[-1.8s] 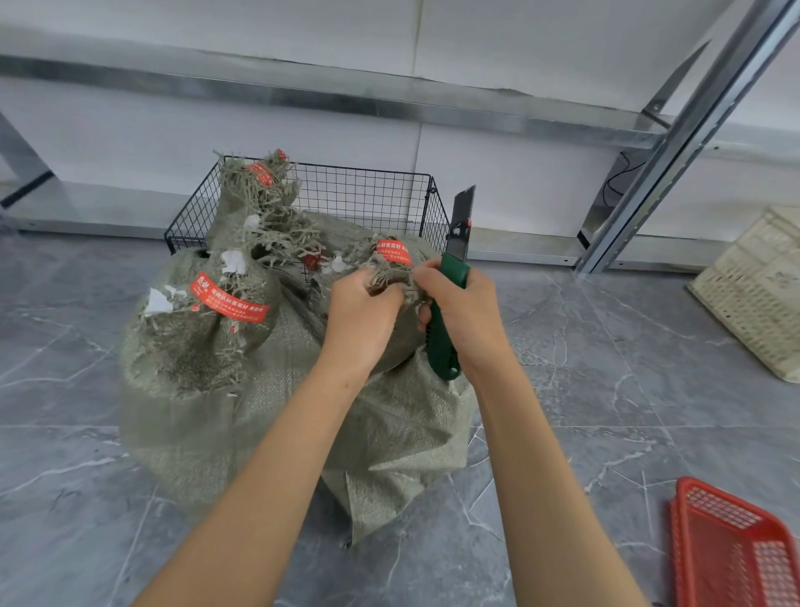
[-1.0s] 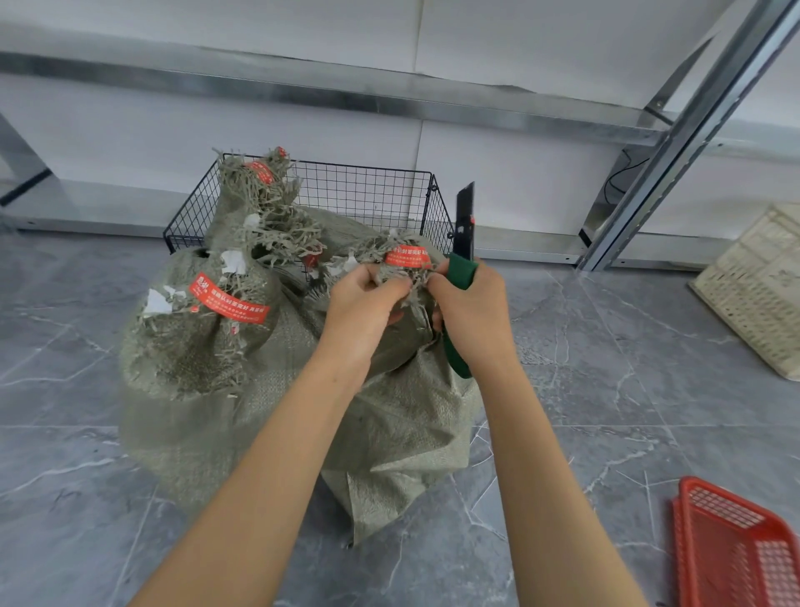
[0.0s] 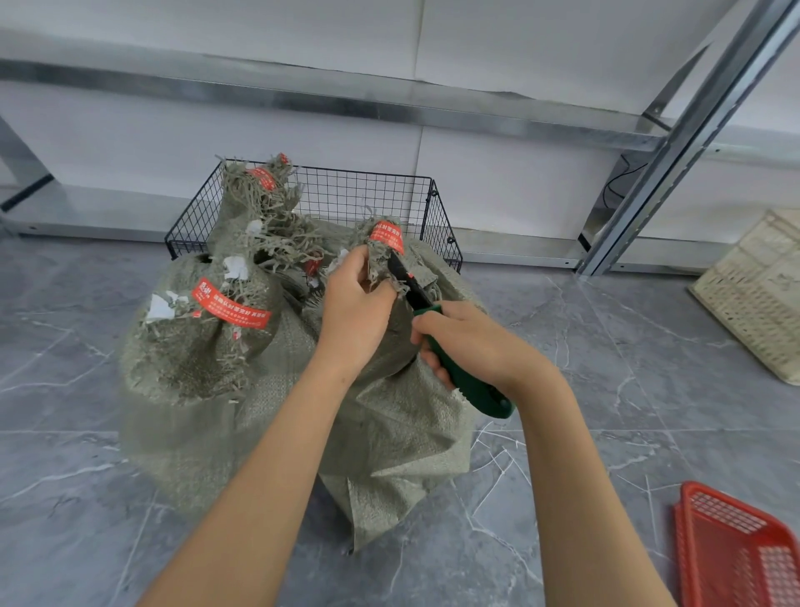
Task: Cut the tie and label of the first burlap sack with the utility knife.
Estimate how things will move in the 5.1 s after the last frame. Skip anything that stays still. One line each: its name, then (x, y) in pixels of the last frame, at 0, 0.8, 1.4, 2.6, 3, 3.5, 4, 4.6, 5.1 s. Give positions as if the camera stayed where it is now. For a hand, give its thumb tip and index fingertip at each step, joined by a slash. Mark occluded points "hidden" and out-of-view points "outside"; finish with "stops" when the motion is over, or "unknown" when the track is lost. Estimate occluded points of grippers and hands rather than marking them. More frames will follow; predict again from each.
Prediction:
green utility knife: (440, 335) (436, 338) (434, 336) (435, 322) (426, 334) (418, 338) (415, 323) (453, 335) (458, 300)
grey-green woven sack with red labels: (395, 400) (397, 405) (393, 404) (395, 400) (399, 400) (404, 409) (404, 415) (399, 397) (406, 403)
left hand: (388, 279)/(400, 260) (384, 294)/(391, 308) (388, 285)/(400, 290) (378, 250)/(384, 269) (396, 212)/(425, 218) (384, 220)/(401, 253) (370, 227)/(390, 256) (345, 222)/(344, 215) (403, 244)/(431, 264)
right hand: (414, 325)/(416, 342) (406, 301)/(412, 325) (405, 294)/(409, 317) (409, 294)/(411, 315) (398, 288)/(397, 308) (397, 277)/(396, 325) (402, 273)/(395, 318) (418, 315)/(422, 337) (427, 280)/(426, 281)

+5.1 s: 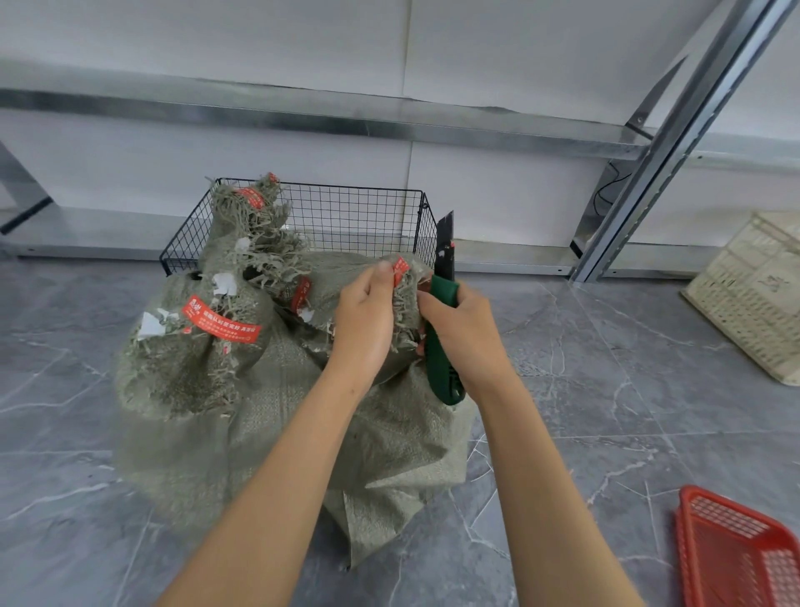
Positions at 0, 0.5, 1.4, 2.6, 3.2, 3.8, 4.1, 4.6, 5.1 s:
green utility knife: (442, 310) (448, 316) (442, 316) (468, 328) (455, 336) (459, 315) (443, 302) (442, 308) (492, 296)
grey-green woven sack with red labels: (394, 413) (393, 416) (397, 417) (388, 410) (391, 405) (400, 396) (403, 402) (411, 412) (412, 400)
left hand: (387, 257)/(414, 275) (375, 263)/(383, 302) (381, 276)/(401, 310) (357, 352)/(341, 384) (362, 393)/(363, 385) (373, 328)/(367, 302) (385, 339)/(393, 348) (402, 350)/(410, 327) (373, 308)/(341, 302)
right hand: (412, 291)/(411, 293) (418, 308)/(414, 305) (401, 304)/(408, 313) (420, 314)/(438, 333) (439, 354)/(422, 345) (431, 319)/(436, 331) (401, 296)/(413, 285) (416, 306)/(430, 319) (464, 262)/(469, 271)

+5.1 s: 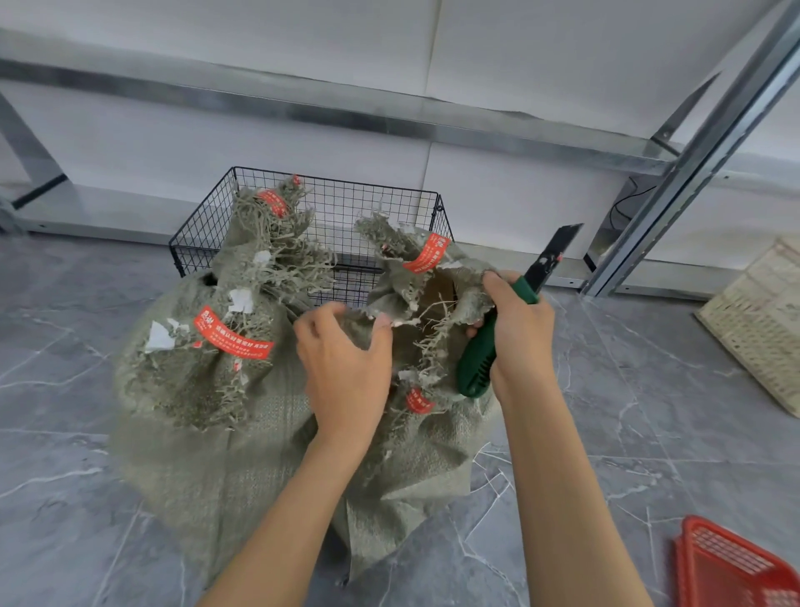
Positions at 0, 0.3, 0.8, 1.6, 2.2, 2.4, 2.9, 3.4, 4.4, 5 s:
green utility knife: (510, 310) (507, 309) (501, 300) (416, 302) (414, 312) (416, 312) (426, 309) (427, 291) (463, 320) (515, 301)
grey-green woven sack with red labels: (419, 413) (422, 419) (407, 405) (389, 386) (381, 391) (381, 392) (388, 392) (391, 383) (412, 389) (415, 396)
left hand: (385, 313)/(352, 304) (437, 295)/(387, 273) (361, 263)/(364, 255) (374, 249)/(377, 265) (364, 244)/(375, 251) (365, 247)/(377, 256) (378, 256)/(381, 274) (387, 248)/(396, 243) (449, 229)/(458, 235) (424, 254)/(426, 283)
right hand: (483, 272)/(487, 282) (479, 273)/(478, 280) (474, 281)/(467, 290) (395, 284)/(387, 276) (392, 299)/(391, 309) (399, 303)/(402, 323) (407, 280)/(395, 291) (407, 270)/(401, 279) (451, 282)/(435, 287) (509, 263)/(495, 257)

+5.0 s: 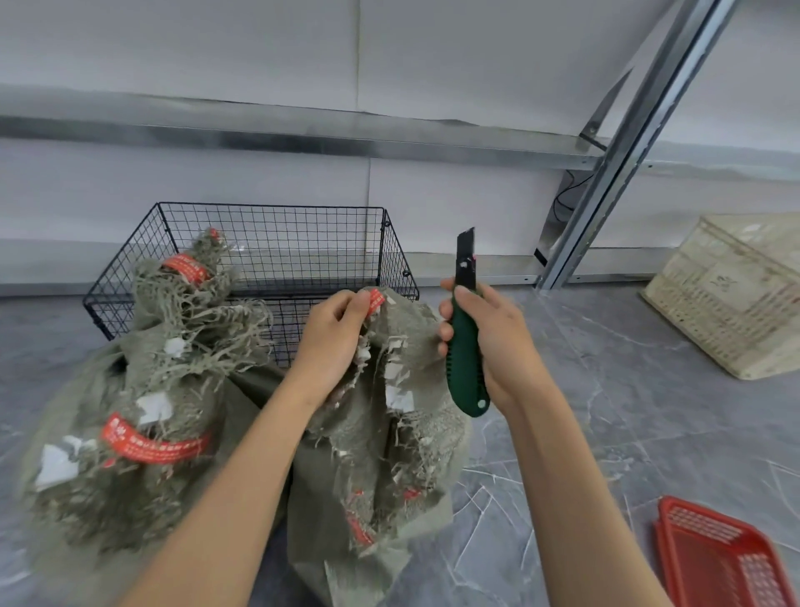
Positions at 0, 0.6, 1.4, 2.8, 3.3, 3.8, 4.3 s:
green utility knife: (465, 328) (458, 335) (434, 371) (502, 523) (476, 562) (477, 568) (476, 574)
grey-green woven sack with red labels: (375, 444) (380, 447) (372, 469) (392, 431) (395, 438) (396, 437) (394, 455)
left hand: (365, 288)/(372, 317) (374, 288)/(377, 319) (346, 326)/(362, 336) (445, 472)/(432, 438) (443, 466)/(428, 434) (450, 479)/(429, 436) (395, 429)/(407, 416)
right hand: (455, 288)/(439, 285) (438, 300)/(427, 296) (406, 348)/(409, 347) (496, 500)/(497, 495) (474, 565)/(482, 561) (479, 551)/(483, 549) (477, 429)/(487, 417)

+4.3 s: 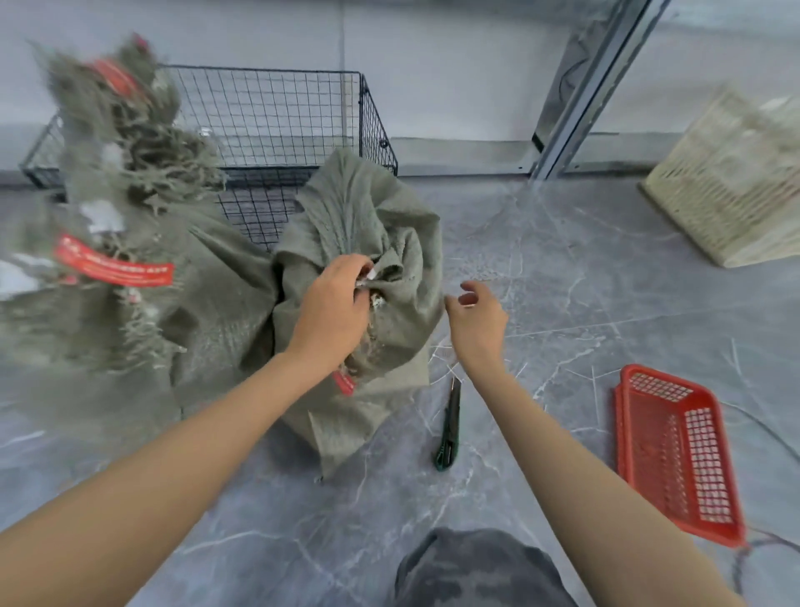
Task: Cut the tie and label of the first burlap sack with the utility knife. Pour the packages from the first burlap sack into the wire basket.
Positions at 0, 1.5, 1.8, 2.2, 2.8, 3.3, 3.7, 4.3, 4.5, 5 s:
grey-green woven sack with red labels: (362, 307) (341, 309) (342, 308) (346, 314) (364, 313) (369, 312) (373, 308) (376, 308) (393, 309) (432, 86)
left hand: (362, 282)/(375, 270) (298, 216)/(311, 219) (328, 224)/(331, 230) (333, 232)/(338, 237) (279, 351)/(282, 355) (296, 407)/(288, 404) (310, 403)/(303, 407) (320, 378)/(325, 380) (316, 381)/(319, 384) (251, 258)/(267, 278)
right hand: (450, 291)/(462, 281) (354, 215)/(348, 201) (347, 230)/(333, 178) (342, 240)/(333, 214) (369, 234)/(365, 214) (386, 238)/(382, 219) (383, 238)/(381, 218) (397, 240)/(394, 219) (424, 221)/(422, 201) outside

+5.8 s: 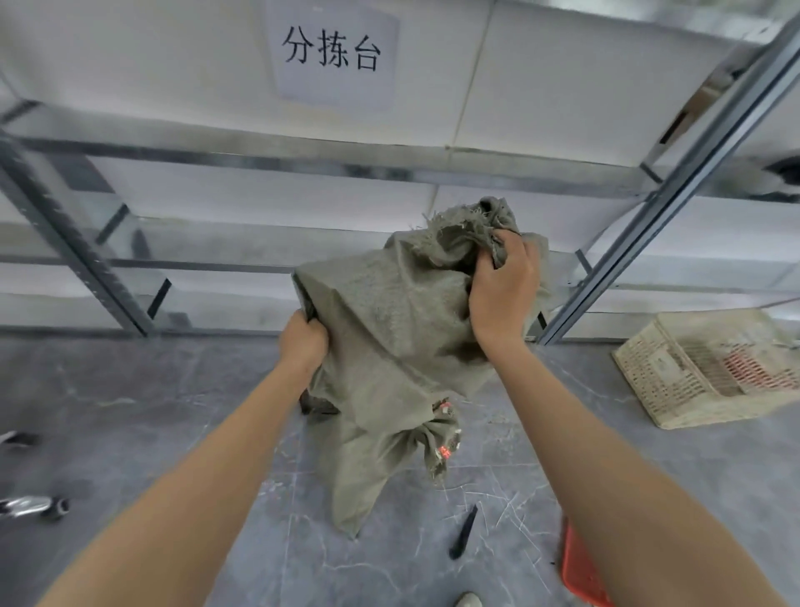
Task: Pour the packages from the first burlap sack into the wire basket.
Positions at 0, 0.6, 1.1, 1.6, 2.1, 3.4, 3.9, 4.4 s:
grey-green woven sack with red labels: (402, 319) (375, 264) (366, 233) (344, 227) (351, 231) (331, 232) (333, 226) (342, 211)
left hand: (310, 322)/(319, 319) (285, 236)/(289, 254) (291, 195)/(292, 211) (289, 180)/(289, 189) (315, 171)/(320, 182) (334, 183)/(335, 190) (328, 186)/(319, 200) (347, 169)/(337, 176)
right hand: (490, 247)/(494, 229) (467, 204)/(472, 191) (431, 205)/(435, 197) (402, 216)/(407, 215) (409, 229)/(412, 229) (345, 191)/(342, 196) (352, 182)/(345, 182) (352, 157)/(345, 156)

